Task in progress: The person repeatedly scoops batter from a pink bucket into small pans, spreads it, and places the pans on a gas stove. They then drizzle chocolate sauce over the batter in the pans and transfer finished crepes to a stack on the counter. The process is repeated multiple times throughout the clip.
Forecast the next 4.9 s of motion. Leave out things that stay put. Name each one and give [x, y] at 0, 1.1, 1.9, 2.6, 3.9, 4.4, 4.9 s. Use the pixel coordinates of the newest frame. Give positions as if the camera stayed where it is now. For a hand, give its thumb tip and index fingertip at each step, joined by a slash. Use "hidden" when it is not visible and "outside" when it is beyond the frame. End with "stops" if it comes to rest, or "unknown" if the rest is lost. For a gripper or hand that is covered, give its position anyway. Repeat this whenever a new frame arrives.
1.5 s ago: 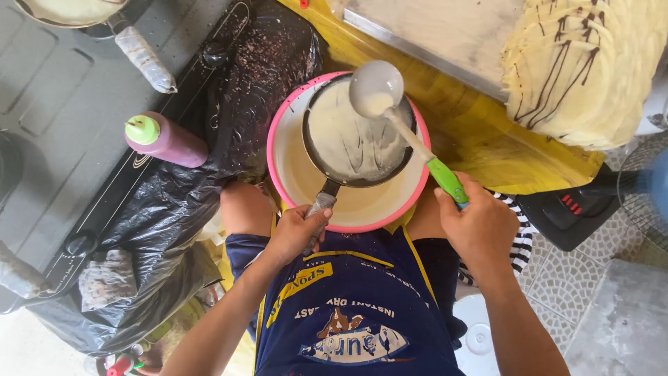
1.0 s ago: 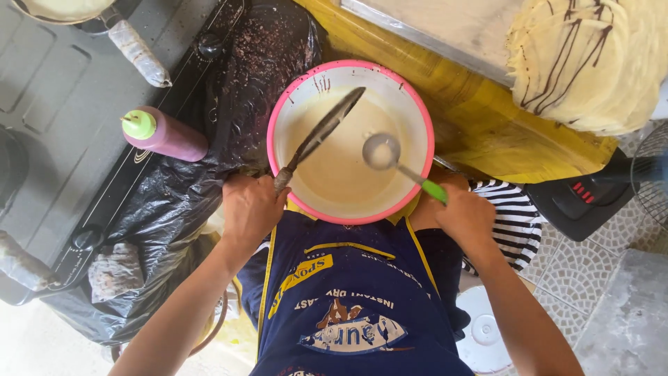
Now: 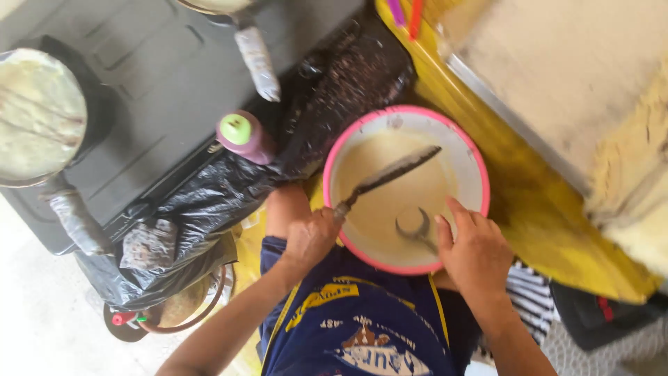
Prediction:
small black frying pan with wrapped handle: [396, 170] outside outside [241, 7] stops
small black frying pan with wrapped handle: [217, 3] [512, 38] outside [424, 46] [387, 213] [332, 171] [92, 154]
purple squeeze bottle with green cap: [246, 139] [246, 139] [246, 139] [246, 139] [449, 263] [441, 196] [336, 167]
thin crepe with chocolate stripes: hidden [507, 41] [640, 81] outside stops
left hand: [347, 219]/[329, 223] [269, 29]/[287, 51] [337, 181]/[368, 206] [475, 246]/[458, 208] [353, 289]/[342, 294] [312, 274]/[302, 285] [221, 322]/[217, 320]
right hand: [440, 220]/[451, 200] [549, 182]/[512, 153] outside [476, 203]/[435, 214] [433, 287]/[448, 251] [418, 204]/[443, 169] [286, 171]/[285, 139]

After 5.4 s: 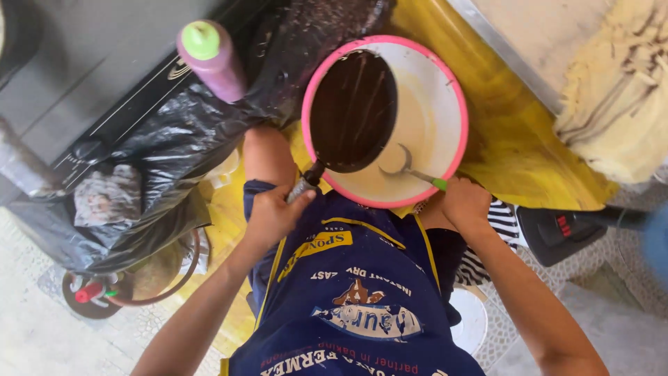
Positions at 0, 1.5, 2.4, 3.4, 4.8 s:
small black frying pan with wrapped handle: [353, 111] [370, 55] [425, 109] [428, 98] [393, 83]
metal ladle with green handle: [426, 178] [475, 132] [499, 131] [524, 122] [432, 182]
left hand: [310, 194]/[288, 212] [340, 166]/[340, 180] [355, 181]/[342, 196] [357, 180]/[344, 195] [341, 172]/[320, 177]
right hand: [451, 191]/[454, 191] [530, 181]/[520, 151] [518, 181]/[535, 157] [549, 177]/[570, 154] [452, 203]/[452, 188]

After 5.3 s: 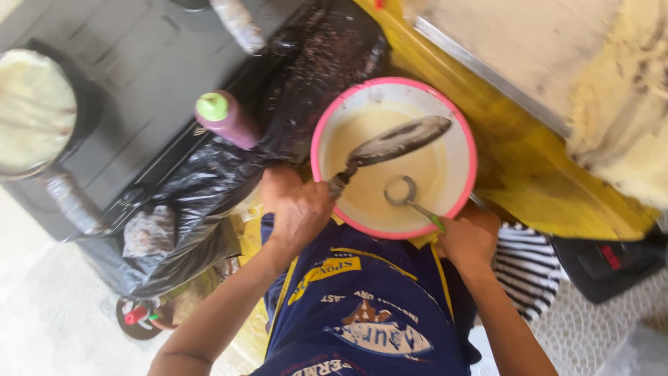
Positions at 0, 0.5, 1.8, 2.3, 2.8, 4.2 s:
small black frying pan with wrapped handle: [400, 141] [375, 157] [27, 102] hidden hidden [9, 128]
small black frying pan with wrapped handle: [25, 113] [25, 113] [434, 89] outside outside [154, 156]
thin crepe with chocolate stripes: [27, 113] [27, 113] [434, 89] hidden hidden hidden
left hand: [336, 197]/[322, 198] [365, 210]/[354, 227] [90, 212]/[110, 186] unknown
right hand: [441, 232]/[440, 220] [173, 232]/[177, 224] [489, 215]/[453, 198] outside outside [232, 140]/[238, 90]

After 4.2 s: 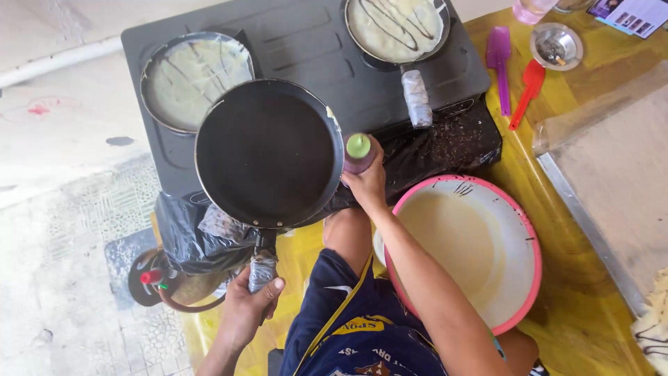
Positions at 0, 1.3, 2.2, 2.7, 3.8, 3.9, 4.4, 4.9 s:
small black frying pan with wrapped handle: [269, 154] [408, 185] [446, 223] [433, 221] [466, 213] [467, 215] [516, 214] [515, 269]
metal ladle with green handle: [473, 309] [473, 309] [473, 309] [484, 289] [582, 290] [586, 289] [563, 314] [568, 309]
purple squeeze bottle with green cap: [359, 156] [523, 226] [353, 161] stops
left hand: [283, 278]/[276, 279] [357, 276]/[347, 287] [380, 295]/[362, 306] [375, 280]/[358, 293] [407, 247]/[399, 270] [403, 260]/[398, 282] [446, 266]/[437, 287] [441, 297]/[419, 305]
right hand: [343, 173]/[370, 136] [500, 222]/[529, 200] [502, 346]/[504, 353] [503, 315]/[500, 312] [599, 341]/[610, 316] [602, 339]/[614, 314] [585, 359]/[595, 340] [573, 354]/[592, 336]

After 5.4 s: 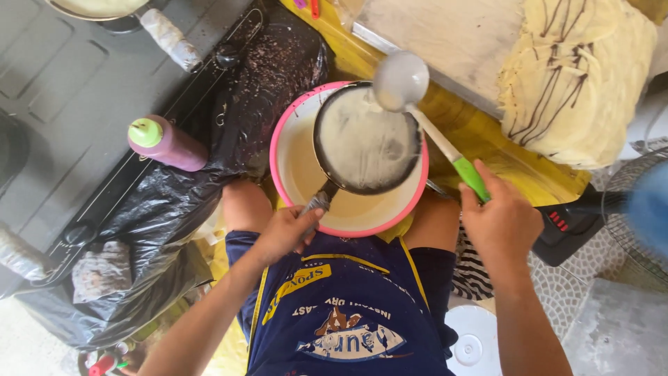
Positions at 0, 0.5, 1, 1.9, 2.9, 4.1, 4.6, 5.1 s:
small black frying pan with wrapped handle: [98, 4] [98, 4] [98, 4] [98, 4] [379, 34] outside [123, 76] [49, 221]
small black frying pan with wrapped handle: [367, 138] [353, 140] [348, 156] [338, 164] outside outside stops
metal ladle with green handle: [447, 147] [400, 204] [393, 208] hidden [399, 208] stops
thin crepe with chocolate stripes: [98, 5] [98, 5] [98, 5] [98, 5] [380, 43] [570, 13] [570, 13] hidden
left hand: [322, 210]/[316, 227] [291, 201]/[264, 205] [299, 202]/[275, 211] [314, 216]/[317, 239] [126, 32]/[171, 33] [382, 167]/[386, 170] [281, 231]/[272, 201] [152, 308]/[158, 313]
right hand: [466, 184]/[478, 164] [409, 220]/[414, 214] [401, 216]/[405, 216] [212, 40]/[226, 44] [431, 135]/[403, 129] [530, 60]/[535, 70] [267, 197]/[250, 220] [150, 154]/[173, 113]

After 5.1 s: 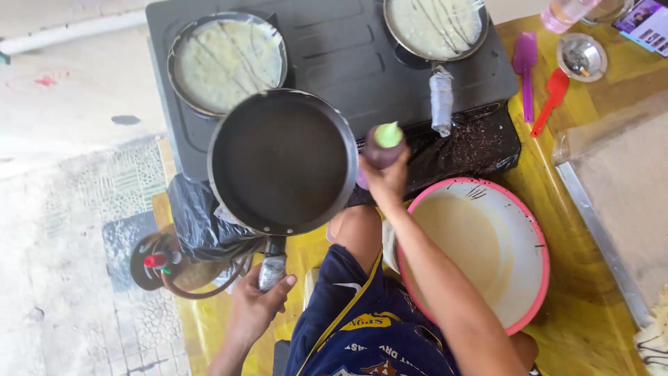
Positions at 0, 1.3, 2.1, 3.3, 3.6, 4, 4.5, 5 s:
small black frying pan with wrapped handle: [282, 162] [379, 146] hidden hidden hidden [446, 104] [360, 100] [456, 181]
metal ladle with green handle: [485, 330] [485, 330] [485, 330] [485, 330] [485, 330] [485, 330] [482, 326] [528, 339]
purple squeeze bottle with green cap: [382, 153] [491, 170] [445, 145] [445, 145] [445, 145] [445, 145] [445, 145] hidden
left hand: [292, 275]/[284, 278] [355, 241]/[342, 248] unknown
right hand: [360, 157]/[396, 140] [468, 173]/[504, 151] outside outside outside [599, 277]/[590, 266] [500, 341]/[504, 335] [556, 374]/[556, 368]

